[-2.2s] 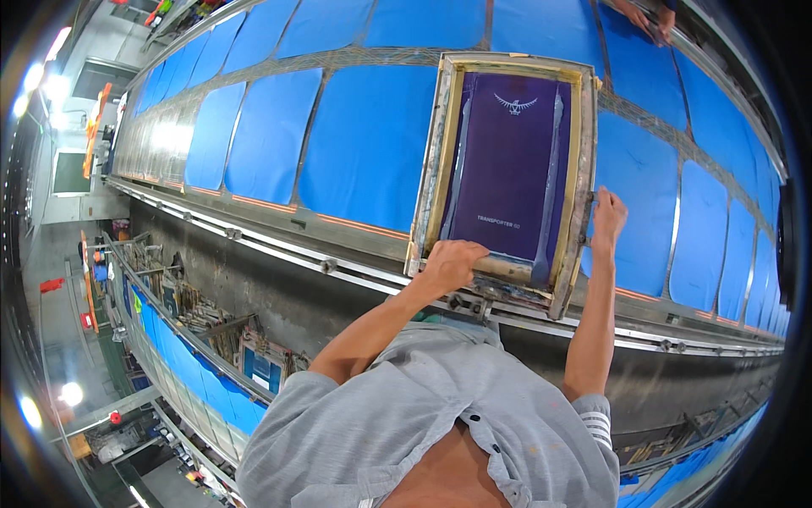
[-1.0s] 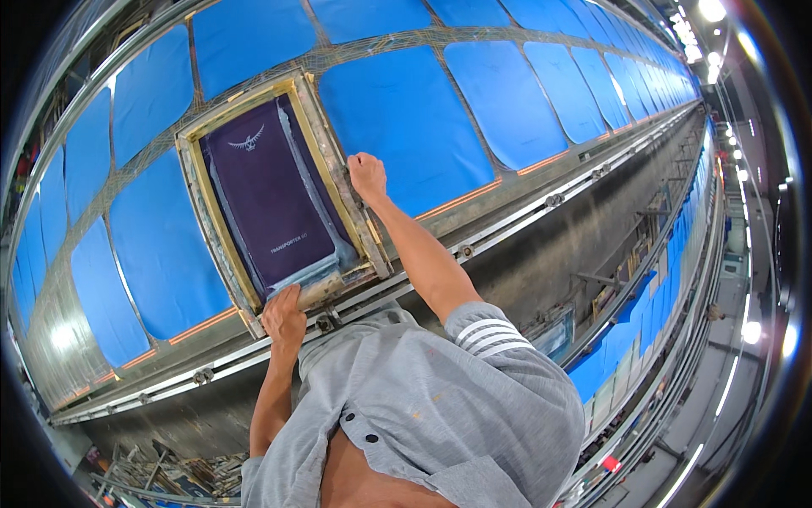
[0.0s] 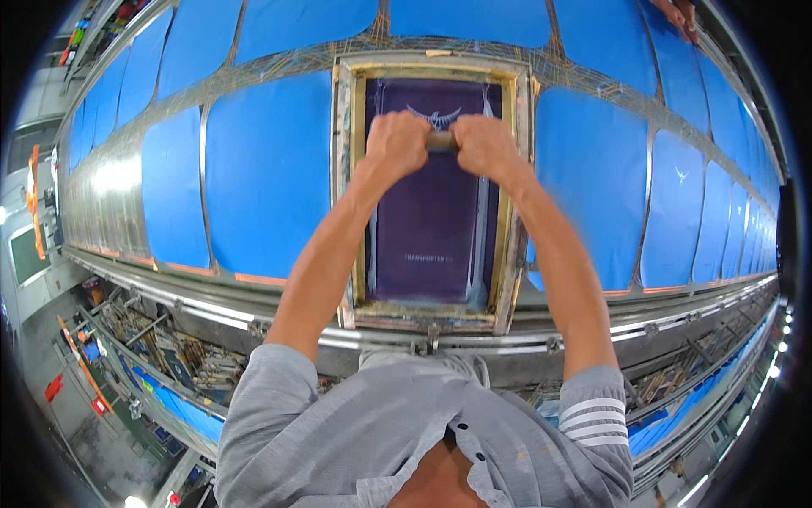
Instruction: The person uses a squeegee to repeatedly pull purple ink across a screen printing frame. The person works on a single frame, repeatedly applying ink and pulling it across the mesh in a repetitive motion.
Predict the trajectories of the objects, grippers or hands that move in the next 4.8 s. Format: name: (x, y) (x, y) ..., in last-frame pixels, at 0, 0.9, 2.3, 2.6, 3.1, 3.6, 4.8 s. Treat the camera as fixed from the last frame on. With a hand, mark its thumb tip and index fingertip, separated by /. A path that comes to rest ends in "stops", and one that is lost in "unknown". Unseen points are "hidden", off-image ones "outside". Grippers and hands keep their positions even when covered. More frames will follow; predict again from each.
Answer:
screen printing frame with purple mesh: (431, 193) (431, 193) (431, 193) (431, 193) (431, 193) (405, 180) (296, 177)
wooden-handled squeegee: (440, 140) (439, 74) (443, 68) (432, 180) (422, 298) (401, 303) (279, 273)
left hand: (414, 143)/(422, 139) (414, 83)/(420, 77) (414, 78)/(418, 72) (407, 181)/(413, 178) (403, 301)/(415, 287) (378, 306)/(390, 289) (264, 280)/(271, 267)
right hand: (466, 147)/(463, 145) (466, 88)/(464, 84) (467, 83)/(462, 76) (457, 187)/(454, 182) (481, 239)/(502, 208) (532, 185)/(525, 195) (375, 182)/(380, 186)

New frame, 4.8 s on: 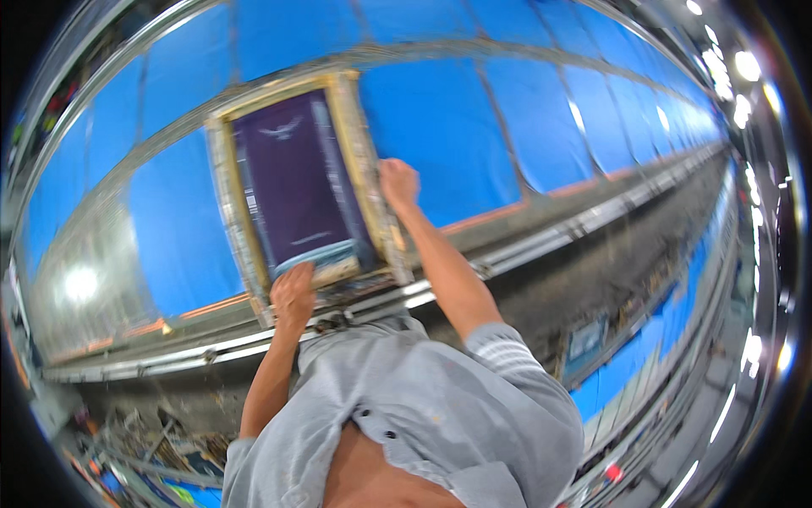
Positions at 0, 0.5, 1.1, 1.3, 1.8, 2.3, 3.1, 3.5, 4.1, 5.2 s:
screen printing frame with purple mesh: (302, 188) (301, 191) (301, 191) (301, 191) (301, 191) (301, 191) (301, 191) (301, 191) (301, 191) (202, 228)
wooden-handled squeegee: (318, 271) (286, 96) (314, 241) (327, 283) (287, 95) (308, 213) (285, 96) (294, 159) (330, 277) (213, 310)
left hand: (304, 284)/(309, 266) (272, 110)/(278, 101) (301, 253)/(305, 244) (314, 289)/(318, 280) (270, 109)/(275, 100) (291, 225)/(302, 210) (269, 107)/(273, 98) (276, 169)/(282, 163) (311, 287)/(319, 271) (201, 317)/(208, 305)
right hand: (384, 161)/(385, 168) (293, 98)/(293, 81) (330, 234)/(329, 232) (343, 277)/(341, 274) (304, 94)/(303, 93) (328, 209)/(324, 207) (304, 93)/(301, 92) (311, 156)/(310, 153) (381, 167)/(398, 155) (264, 202)/(274, 212)

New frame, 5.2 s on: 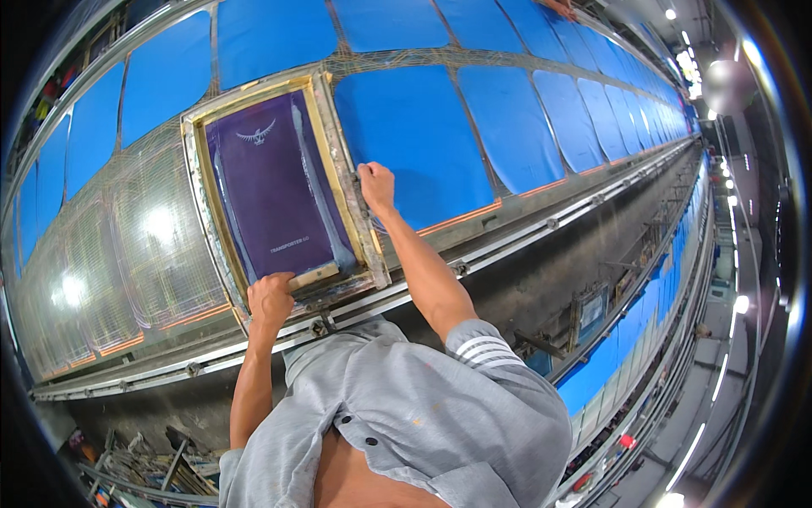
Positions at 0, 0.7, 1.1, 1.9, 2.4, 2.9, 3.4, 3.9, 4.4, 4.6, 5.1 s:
wooden-handled squeegee: (298, 281) (294, 265) (263, 130) (300, 256) (284, 223) (237, 112) (239, 126) (281, 285) (303, 310) (302, 308) (280, 101)
left hand: (281, 291)/(290, 276) (287, 279)/(287, 261) (245, 138)/(252, 135) (286, 268)/(288, 264) (267, 234)/(273, 225) (221, 125)/(223, 118) (218, 140)/(225, 131) (266, 296)/(271, 283) (287, 324)/(288, 302) (284, 320)/(289, 302) (258, 116)/(263, 111)
right hand: (361, 165)/(366, 176) (366, 162)/(368, 174) (293, 116)/(301, 97) (314, 249)/(315, 250) (304, 217)/(302, 217) (256, 108)/(255, 107) (258, 120)/(256, 119) (299, 275)/(299, 274) (319, 308)/(310, 293) (325, 302)/(319, 298) (307, 98)/(302, 98)

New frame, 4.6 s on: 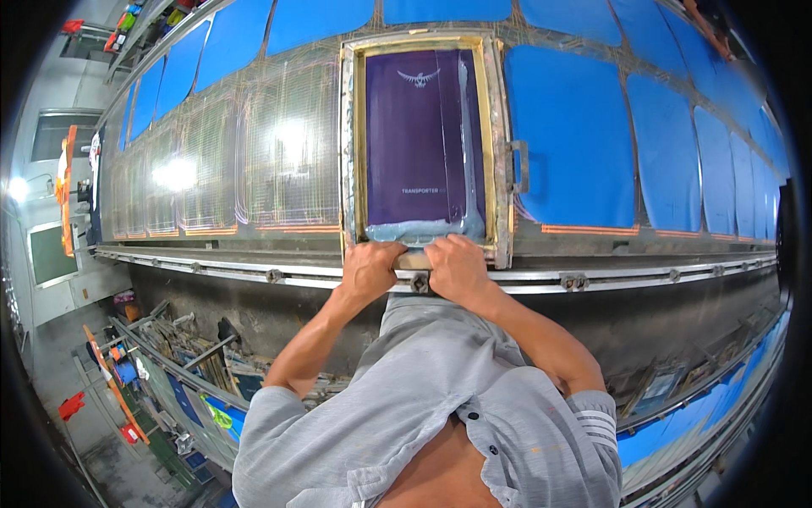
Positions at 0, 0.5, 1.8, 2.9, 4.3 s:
wooden-handled squeegee: (414, 259) (448, 53) (438, 258) (426, 234) (431, 128)
left hand: (390, 264)/(403, 249) (422, 60)/(428, 57) (411, 266)/(423, 245) (399, 242)/(411, 228) (403, 132)/(411, 127)
right hand: (439, 262)/(435, 257) (476, 57)/(471, 56) (465, 260)/(456, 246) (454, 239)/(446, 231) (450, 126)/(446, 126)

